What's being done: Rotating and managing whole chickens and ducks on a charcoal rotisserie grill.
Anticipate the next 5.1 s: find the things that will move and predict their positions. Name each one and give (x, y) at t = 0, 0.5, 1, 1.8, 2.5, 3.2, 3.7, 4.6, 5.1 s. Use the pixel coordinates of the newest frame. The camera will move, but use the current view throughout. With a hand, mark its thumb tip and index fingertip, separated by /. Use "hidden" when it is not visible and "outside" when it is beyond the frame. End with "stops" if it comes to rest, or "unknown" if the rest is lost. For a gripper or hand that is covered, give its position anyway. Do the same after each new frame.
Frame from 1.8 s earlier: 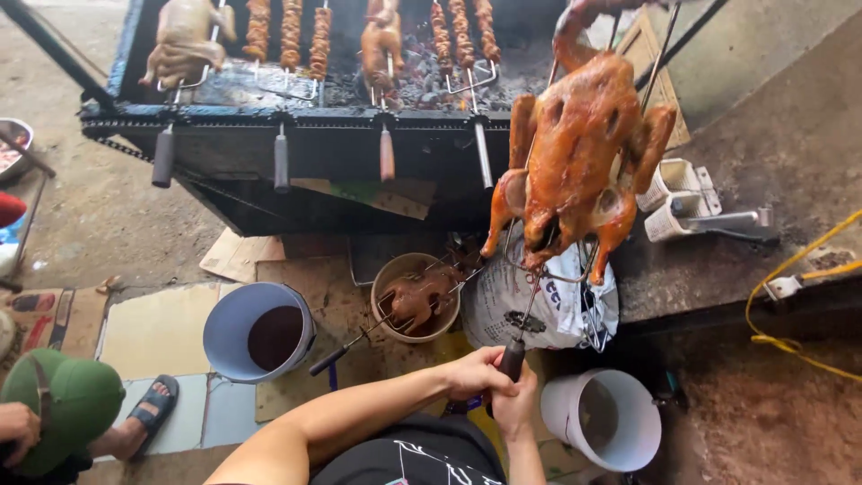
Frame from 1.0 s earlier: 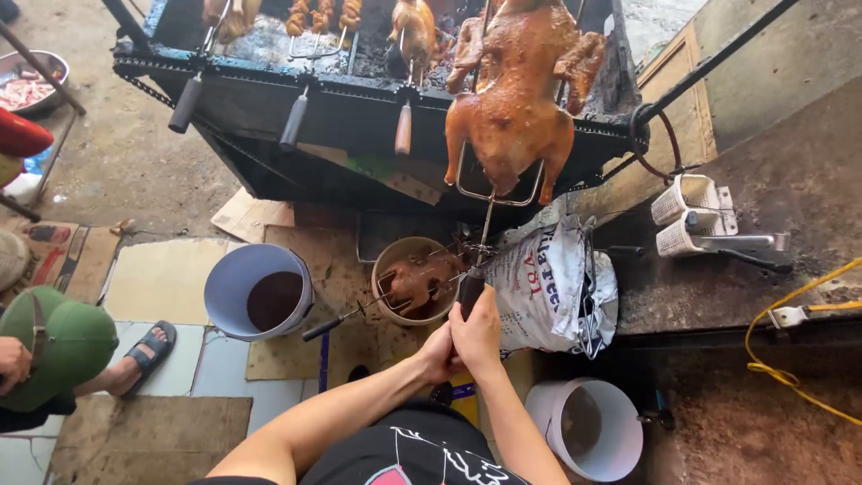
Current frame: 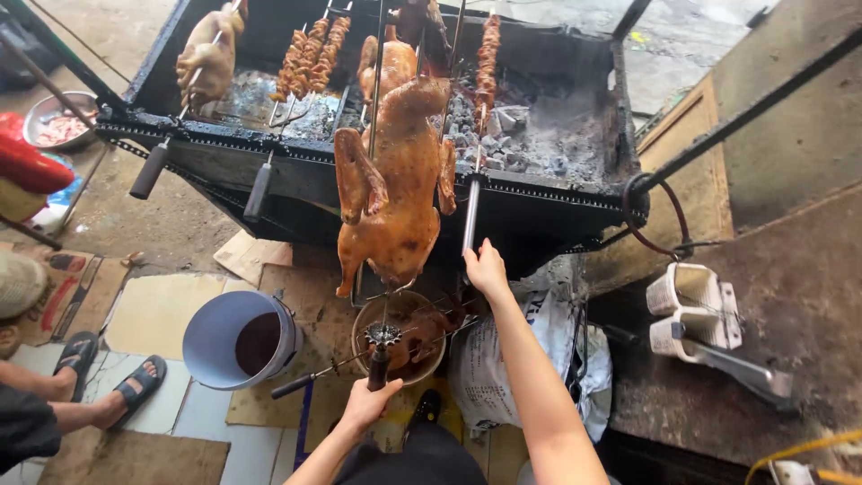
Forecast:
roast duck on dark-handled spit: (397, 189) (391, 191) (392, 194) (389, 197) (428, 169) (442, 172) (482, 93) (475, 94) (475, 94)
three-prong meat skewer with steel handle: (486, 70) (505, 68) (572, 70) (575, 85) (563, 86) (563, 86) (563, 86) (556, 68) (571, 81)
left hand: (399, 381)/(387, 396) (399, 383)/(388, 396) (400, 383)/(388, 396) (400, 385)/(388, 397) (373, 349)/(425, 356) (323, 367)/(350, 374) (324, 388)/(342, 388) (349, 369)/(361, 372) (348, 267)/(363, 275)
right hand: (467, 248)/(481, 238) (495, 209)/(504, 217) (545, 209)/(552, 215) (574, 241)/(586, 227) (394, 356)/(403, 349) (434, 339)/(440, 342) (461, 199)/(469, 206) (551, 218)/(562, 220) (578, 244)/(583, 250)

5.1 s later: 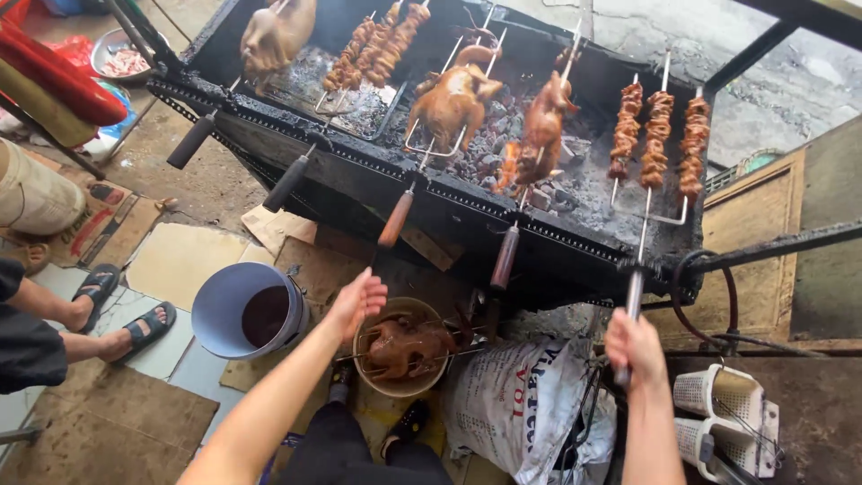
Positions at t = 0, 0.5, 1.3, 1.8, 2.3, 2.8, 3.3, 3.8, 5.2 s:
roast duck on orange-handled spit: (453, 102) (440, 72) outside outside (296, 400) outside (424, 286) (472, 317) (457, 247)
three-prong meat skewer with steel handle: (657, 139) (531, 82) (440, 70) hidden hidden hidden hidden hidden hidden
marinated duck on black-handled spit: (407, 348) (407, 348) (407, 348) (407, 348) (407, 348) (407, 348) (407, 348) (407, 348) (419, 296)
left hand: (370, 273)/(383, 282) (419, 189)/(406, 192) (255, 163)/(250, 160) (275, 220)/(271, 215) outside/(233, 475) outside outside/(376, 472) (349, 394)/(357, 365) (316, 349)/(312, 349)
right hand: (616, 313)/(620, 321) (489, 297)/(492, 303) (398, 193)/(396, 198) (420, 207)/(412, 218) (451, 429)/(441, 430) outside outside/(384, 469) (387, 438)/(400, 430) (406, 396)/(412, 392)

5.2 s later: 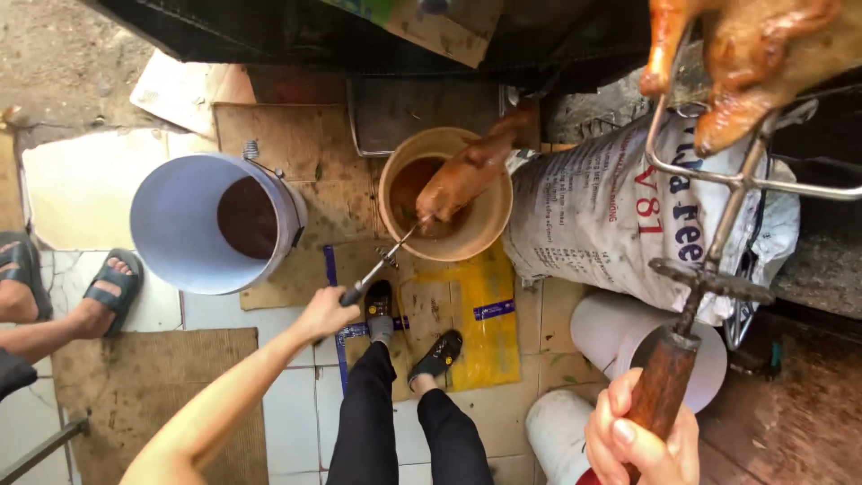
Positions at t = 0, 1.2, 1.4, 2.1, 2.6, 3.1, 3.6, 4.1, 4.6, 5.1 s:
marinated duck on black-handled spit: (465, 178) (475, 197) stops
left hand: (356, 307)/(349, 307) outside outside (570, 427)/(612, 467) (566, 420)/(576, 474) (545, 343)/(596, 395) (628, 263)/(691, 280) (532, 267)/(566, 258) (558, 204)/(574, 207) (549, 211)/(560, 214)
right hand: (624, 422)/(621, 401) outside outside outside/(655, 469) outside (580, 416)/(590, 411) (676, 307)/(676, 316) outside outside outside

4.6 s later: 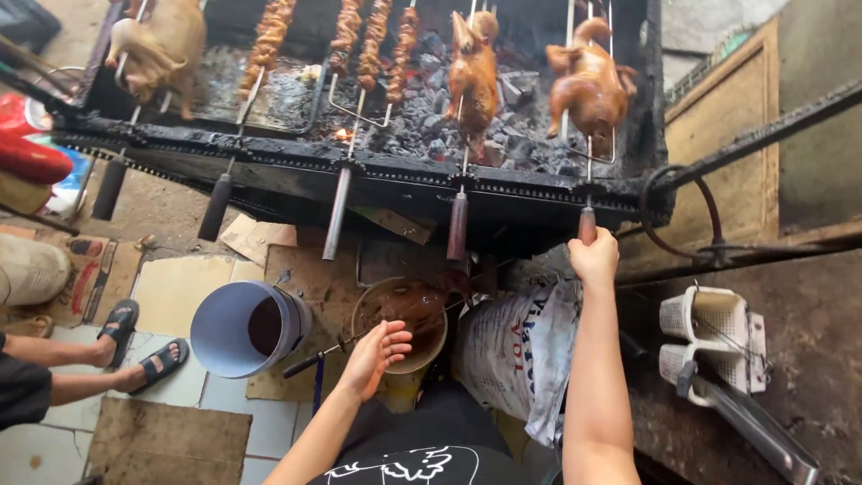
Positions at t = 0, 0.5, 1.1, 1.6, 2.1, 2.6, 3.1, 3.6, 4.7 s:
roast duck on orange-handled spit: (590, 88) (580, 88) (513, 94) stops
left hand: (381, 323)/(402, 325) (385, 326)/(401, 329) (365, 336)/(378, 343) (327, 321)/(338, 315) (345, 296)/(335, 258) (360, 329)/(357, 296) (355, 353)/(360, 331) (357, 365)/(362, 345) (355, 382)/(359, 362)
right hand: (576, 239)/(588, 231) (566, 232)/(598, 223) (450, 243)/(472, 238) (460, 242)/(481, 233) (466, 248)/(475, 249) (474, 249)/(482, 246) (450, 244)/(455, 241) (453, 249)/(471, 246) (456, 242)/(467, 243)

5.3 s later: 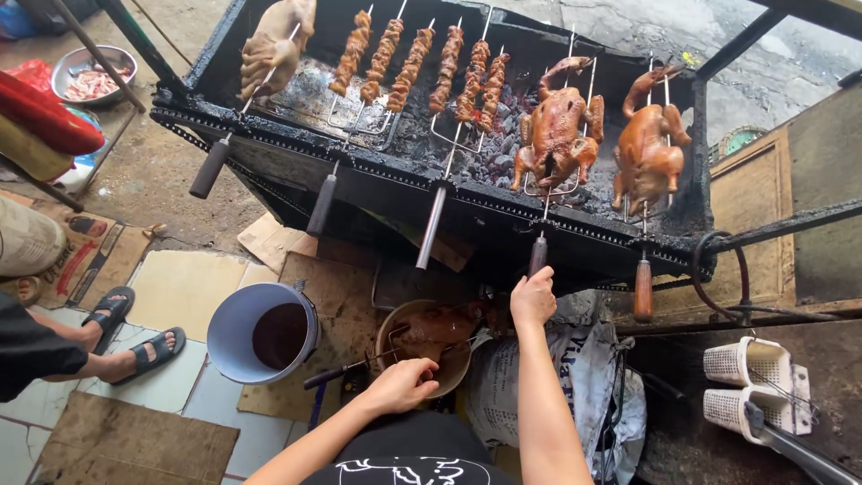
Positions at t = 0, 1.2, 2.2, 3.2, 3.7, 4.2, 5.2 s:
left hand: (436, 385)/(434, 367) (434, 385)/(432, 368) (429, 385)/(429, 367) (432, 266)/(423, 269) (435, 248)/(434, 252) (447, 257)/(426, 254) (331, 214)/(314, 206)
right hand: (524, 276)/(544, 274) (523, 272)/(536, 269) (530, 262)/(523, 268) (555, 276)/(527, 278) (541, 359)/(528, 360) (495, 362)/(487, 365) (452, 369)/(446, 370)

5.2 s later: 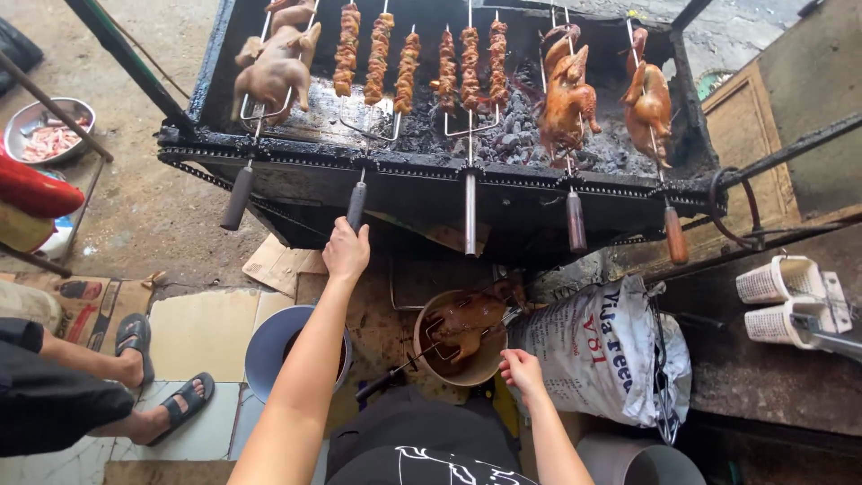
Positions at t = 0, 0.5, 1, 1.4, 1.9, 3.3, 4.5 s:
left hand: (366, 227)/(346, 222) (368, 240)/(386, 252) (502, 329)/(510, 289) (473, 305)/(515, 313) (520, 369)/(538, 325) (463, 296)/(505, 303) (378, 377)/(365, 374)
right hand: (506, 351)/(500, 353) (498, 341)/(488, 341) (525, 302)/(502, 282) (469, 336)/(480, 295) (540, 306)/(504, 285) (469, 326)/(480, 289) (490, 367)/(493, 358)

